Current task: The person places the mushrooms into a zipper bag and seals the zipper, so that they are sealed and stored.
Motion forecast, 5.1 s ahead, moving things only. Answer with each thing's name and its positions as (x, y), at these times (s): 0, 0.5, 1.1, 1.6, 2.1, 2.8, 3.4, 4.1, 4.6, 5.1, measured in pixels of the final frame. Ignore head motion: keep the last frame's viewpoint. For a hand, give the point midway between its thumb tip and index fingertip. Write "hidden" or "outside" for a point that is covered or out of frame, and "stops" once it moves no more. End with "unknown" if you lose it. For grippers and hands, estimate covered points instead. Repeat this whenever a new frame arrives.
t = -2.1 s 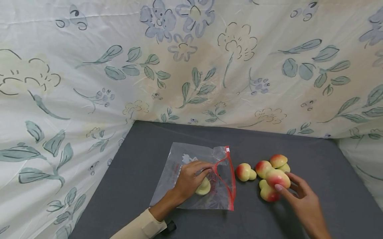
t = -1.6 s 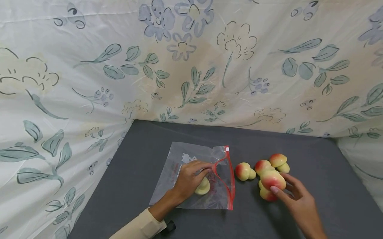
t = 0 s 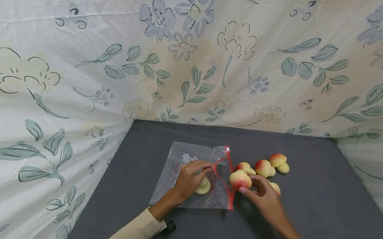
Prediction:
red and yellow mushroom: (240, 181) (233, 182) (228, 182) (215, 184) stops
right hand: (246, 184) (239, 186) (233, 185) (233, 182) (239, 185) (251, 186) (261, 185) (272, 184) (279, 182) (280, 183)

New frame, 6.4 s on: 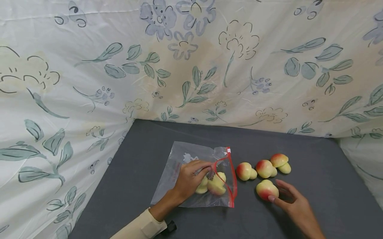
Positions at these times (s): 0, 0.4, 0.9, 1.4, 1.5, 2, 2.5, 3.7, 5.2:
red and yellow mushroom: (267, 191) (266, 190) (265, 190) (265, 191) (265, 191) (262, 193) (259, 193) (249, 186) (233, 181)
right hand: (274, 188) (272, 187) (269, 188) (269, 189) (269, 189) (267, 190) (262, 190) (253, 183) (237, 182)

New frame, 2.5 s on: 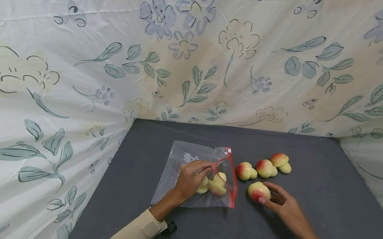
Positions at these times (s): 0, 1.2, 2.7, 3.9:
red and yellow mushroom: (259, 193) (249, 185) (233, 180) (223, 177)
right hand: (263, 190) (253, 182) (238, 182) (230, 178)

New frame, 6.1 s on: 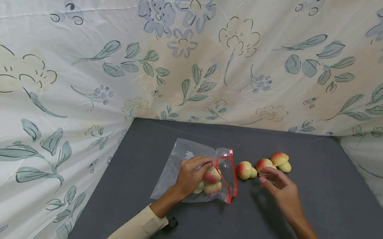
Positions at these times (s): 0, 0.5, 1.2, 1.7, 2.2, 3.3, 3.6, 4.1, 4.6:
right hand: (264, 174) (271, 173) (281, 170) (285, 167) (288, 164) (291, 157) (290, 156) (290, 158) (293, 160)

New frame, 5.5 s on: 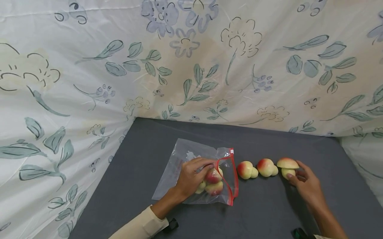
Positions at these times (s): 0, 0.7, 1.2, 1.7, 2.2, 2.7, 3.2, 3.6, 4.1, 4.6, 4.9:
red and yellow mushroom: (288, 167) (284, 169) (280, 169) (271, 171) (259, 176) (249, 176) (240, 178) (233, 178) (228, 177) (223, 177) (219, 177)
right hand: (296, 166) (291, 170) (286, 171) (277, 173) (266, 178) (257, 177) (248, 179) (244, 180) (236, 178) (231, 176) (230, 177)

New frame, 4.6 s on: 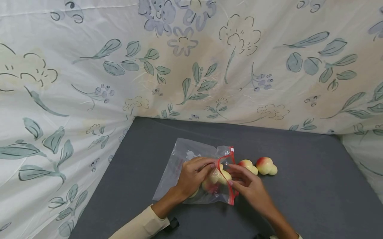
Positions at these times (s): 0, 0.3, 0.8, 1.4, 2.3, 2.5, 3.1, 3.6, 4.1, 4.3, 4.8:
right hand: (230, 174) (229, 175) (228, 179) (232, 178) (245, 177) (247, 177) (253, 175) (261, 172) (266, 167) (268, 166) (270, 164)

